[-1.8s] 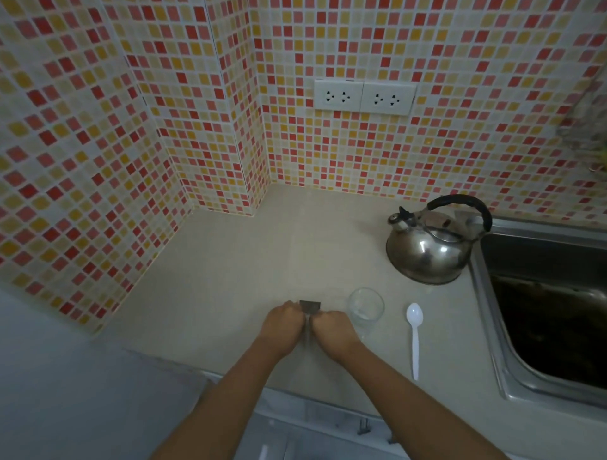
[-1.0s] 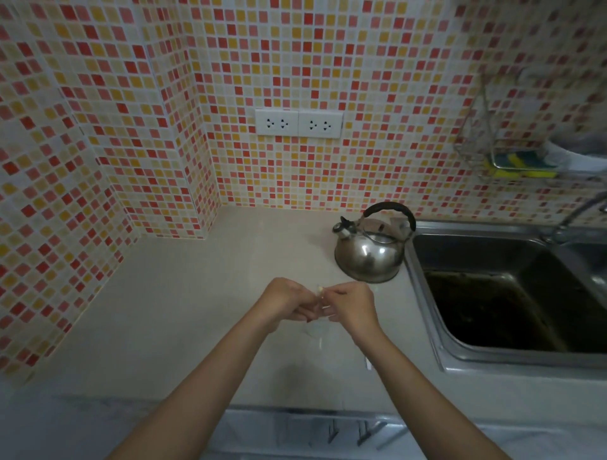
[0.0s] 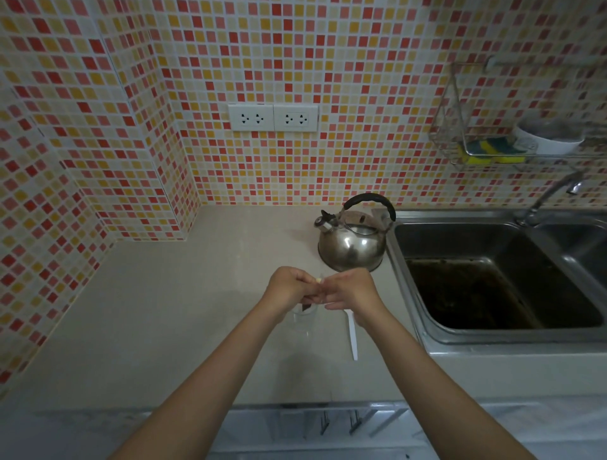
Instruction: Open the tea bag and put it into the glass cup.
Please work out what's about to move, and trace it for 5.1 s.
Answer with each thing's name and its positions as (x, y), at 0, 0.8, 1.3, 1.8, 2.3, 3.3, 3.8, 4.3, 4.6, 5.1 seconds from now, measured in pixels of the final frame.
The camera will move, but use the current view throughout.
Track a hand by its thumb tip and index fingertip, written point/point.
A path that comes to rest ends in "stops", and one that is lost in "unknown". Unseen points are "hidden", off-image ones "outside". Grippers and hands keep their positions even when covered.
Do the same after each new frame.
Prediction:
small clear plastic tea bag: (309, 301) (322, 283) (312, 275) (289, 281) (286, 286) (307, 304) (312, 307) (300, 290) (296, 285) (288, 288)
white plastic spoon: (352, 332) (352, 332) (352, 332) (350, 319) (344, 275) (345, 299) (352, 303) (347, 300) (344, 296) (367, 300)
left hand: (319, 291)/(318, 292) (329, 291)/(325, 265) (318, 280)/(317, 258) (300, 286)/(298, 262) (301, 294)/(296, 270) (295, 289)/(297, 292) (308, 292)/(311, 289) (292, 286)/(303, 278) (293, 292)/(306, 272) (292, 300)/(297, 274)
right hand: (321, 284)/(321, 290) (330, 272)/(330, 283) (327, 265)/(324, 272) (350, 326)/(358, 326) (352, 287)/(346, 281) (347, 299)/(336, 296) (358, 301)/(353, 313) (358, 300)/(341, 299) (351, 294)/(334, 289) (367, 306)/(364, 308)

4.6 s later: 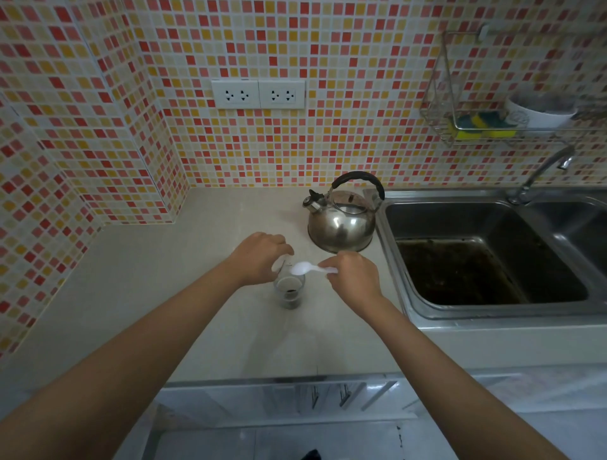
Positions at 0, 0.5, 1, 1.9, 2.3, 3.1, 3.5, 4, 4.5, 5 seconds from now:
small clear plastic tea bag: (282, 264) (274, 267) (274, 269) (284, 245) (282, 250) (286, 256) (286, 260) (281, 260) (251, 260) (236, 303)
white plastic spoon: (322, 269) (350, 275) (336, 304) stops
left hand: (279, 270)/(292, 251) (278, 278)/(283, 253) (282, 280)/(284, 252) (280, 231)/(294, 227) (281, 238)/(283, 236) (283, 241)/(283, 243) (280, 249)/(282, 248) (284, 249)/(280, 247) (236, 269)/(237, 269) (225, 308)/(227, 308)
right hand: (336, 271)/(319, 267) (353, 283)/(350, 286) (332, 311)/(336, 314) (290, 236)/(289, 227) (291, 239)/(294, 237) (289, 243)/(288, 243) (290, 249)/(285, 249) (287, 248)/(285, 248) (265, 269)/(264, 270) (252, 299)/(249, 304)

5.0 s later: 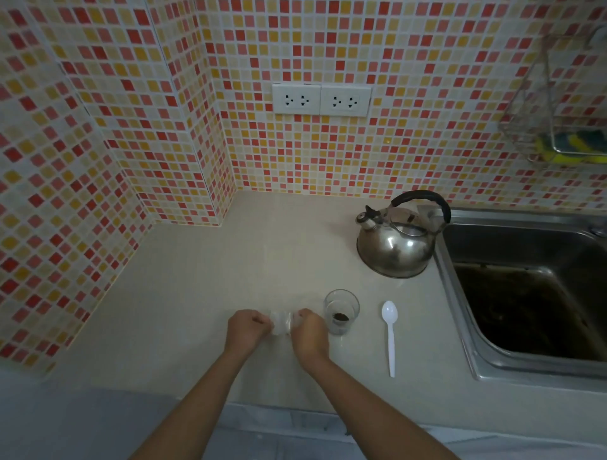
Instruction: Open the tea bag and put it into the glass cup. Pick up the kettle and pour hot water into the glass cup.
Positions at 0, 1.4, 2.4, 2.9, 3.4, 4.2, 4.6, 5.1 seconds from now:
steel kettle with black handle: (396, 243) (397, 241) (424, 248) (427, 300) (429, 314) (432, 317) (438, 317) (441, 318)
left hand: (270, 327)/(272, 327) (370, 213)/(371, 201) (374, 219)/(377, 205) (364, 271)/(369, 259) (359, 286)/(364, 275) (359, 289)/(363, 277) (363, 289)/(367, 277) (363, 288)/(368, 276)
right hand: (299, 320)/(294, 324) (409, 208)/(419, 186) (419, 202)/(410, 179) (406, 250)/(395, 227) (393, 263)/(385, 245) (391, 266)/(384, 250) (395, 266)/(388, 251) (396, 265)/(389, 251)

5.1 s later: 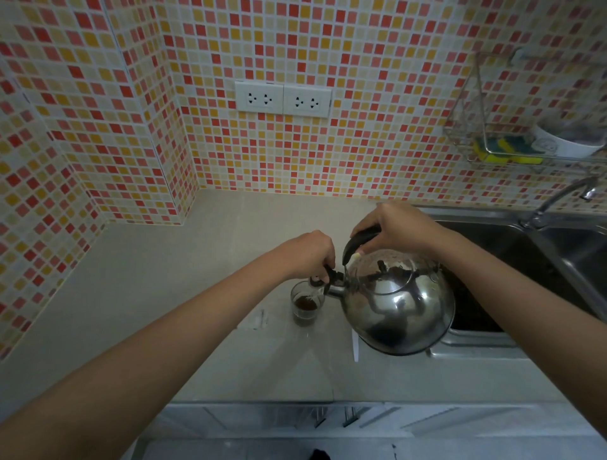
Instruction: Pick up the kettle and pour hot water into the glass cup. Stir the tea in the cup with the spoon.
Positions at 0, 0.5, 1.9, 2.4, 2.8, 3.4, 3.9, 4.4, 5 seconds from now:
white plastic spoon: (355, 342) (355, 342) (355, 342) (355, 342) (355, 342) (353, 326) (369, 314) (307, 292) (317, 290)
steel kettle with black handle: (397, 300) (398, 298) (369, 237) (360, 229) stops
left hand: (327, 277)/(332, 266) (328, 275)/(333, 265) (334, 213)/(332, 205) (328, 205)/(328, 202) (331, 206)/(325, 197) (319, 319)/(308, 272) (315, 323)/(305, 283) (315, 320)/(311, 287) (316, 321)/(307, 283)
right hand: (356, 252)/(350, 240) (359, 251)/(351, 240) (376, 205)/(372, 193) (371, 198)/(368, 186) (373, 194)/(371, 183) (344, 332)/(357, 331) (381, 318)/(376, 314) (311, 287)/(309, 287) (318, 280)/(319, 292)

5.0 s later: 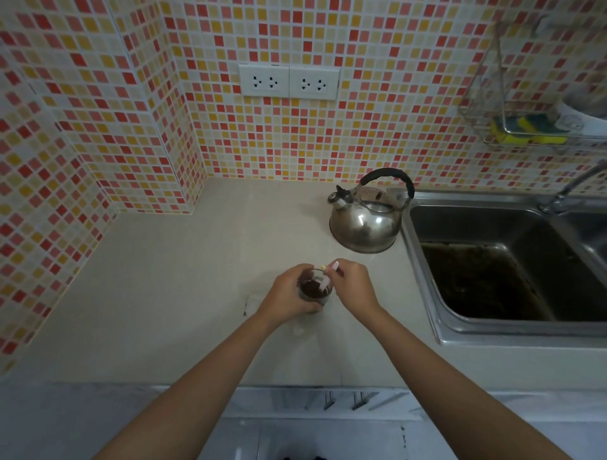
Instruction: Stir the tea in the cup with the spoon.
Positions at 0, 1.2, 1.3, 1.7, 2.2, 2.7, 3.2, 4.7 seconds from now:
right hand: (326, 268)/(327, 280) (325, 268)/(328, 281) (330, 268)/(329, 281) (326, 259)/(324, 270) (325, 266)/(327, 280) (317, 268)/(317, 278) stops

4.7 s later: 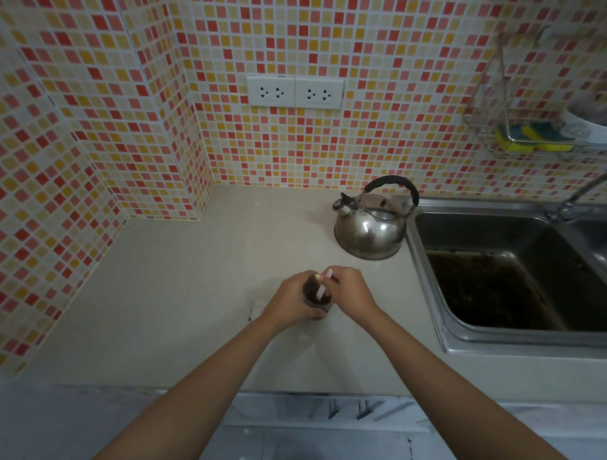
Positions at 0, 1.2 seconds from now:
right hand: (320, 274)/(322, 287) (330, 268)/(334, 285)

